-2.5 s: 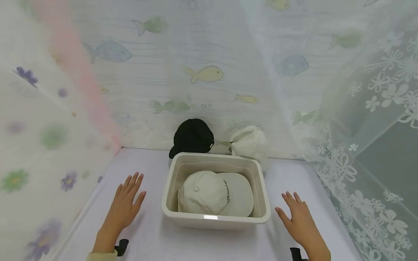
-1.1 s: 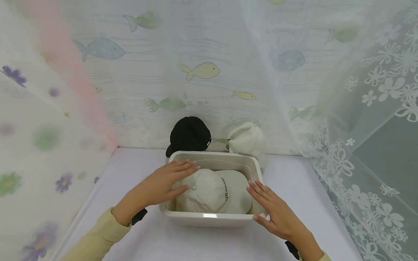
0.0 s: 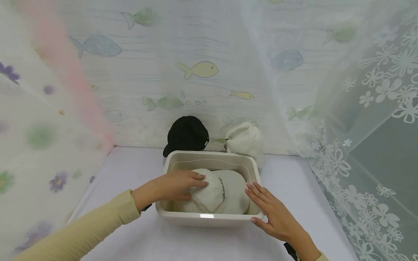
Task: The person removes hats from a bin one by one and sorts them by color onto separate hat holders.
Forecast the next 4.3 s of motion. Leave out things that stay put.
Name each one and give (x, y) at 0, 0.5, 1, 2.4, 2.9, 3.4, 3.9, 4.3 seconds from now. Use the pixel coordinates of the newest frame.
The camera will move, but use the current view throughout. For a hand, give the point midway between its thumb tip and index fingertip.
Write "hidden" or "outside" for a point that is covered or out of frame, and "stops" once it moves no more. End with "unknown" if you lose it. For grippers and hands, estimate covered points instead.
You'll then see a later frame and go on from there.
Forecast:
off-white baseball cap: (212, 192) (212, 192) (212, 192) (207, 187) (199, 180) (204, 166) (213, 147) (218, 131)
left hand: (197, 191) (197, 191) (193, 193) (194, 173) (196, 157) (203, 140) (214, 118) (221, 102)

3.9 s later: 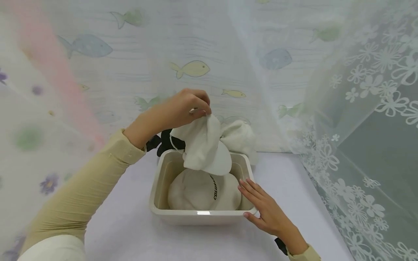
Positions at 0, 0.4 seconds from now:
off-white baseball cap: (205, 144) (210, 128)
left hand: (206, 116) (212, 100)

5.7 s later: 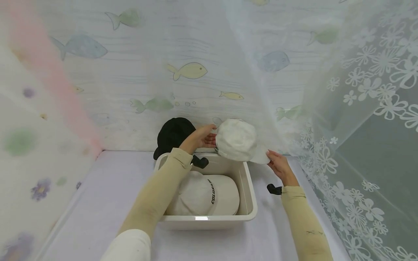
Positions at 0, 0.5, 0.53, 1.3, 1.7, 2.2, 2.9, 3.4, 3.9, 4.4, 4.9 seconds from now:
left hand: (215, 133) (216, 127) (216, 127) (217, 131) (215, 133) (217, 139) (217, 137) (220, 140) (220, 140) (221, 138) (218, 141)

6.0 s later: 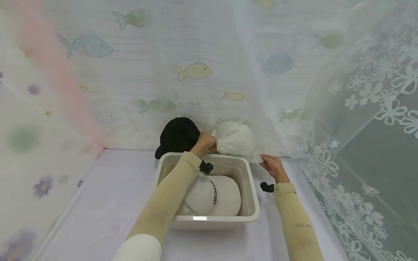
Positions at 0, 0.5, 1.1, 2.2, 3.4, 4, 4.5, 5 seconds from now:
left hand: (212, 139) (215, 137) (202, 147) (182, 183) (180, 197) (179, 196) (180, 194) (183, 186)
right hand: (258, 155) (260, 156) (248, 167) (236, 203) stops

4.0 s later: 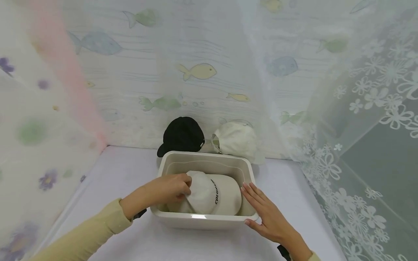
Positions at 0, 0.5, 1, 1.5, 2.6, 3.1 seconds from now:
cream baseball cap with black lettering: (206, 194) (207, 193) (204, 191) (198, 189) (210, 151) (221, 120)
left hand: (182, 197) (183, 194) (187, 186) (190, 174) (216, 121) (233, 87)

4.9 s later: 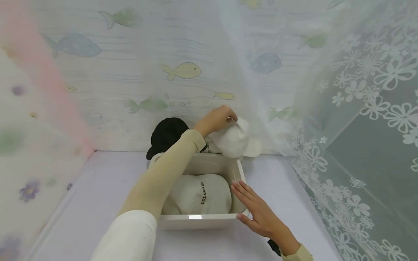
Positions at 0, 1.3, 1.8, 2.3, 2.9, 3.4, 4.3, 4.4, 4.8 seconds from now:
left hand: (232, 121) (210, 132) (213, 131) (217, 124) (214, 129) (209, 131) stops
right hand: (232, 200) (262, 160) (259, 151) (255, 154) (253, 152) (252, 148) (255, 146) stops

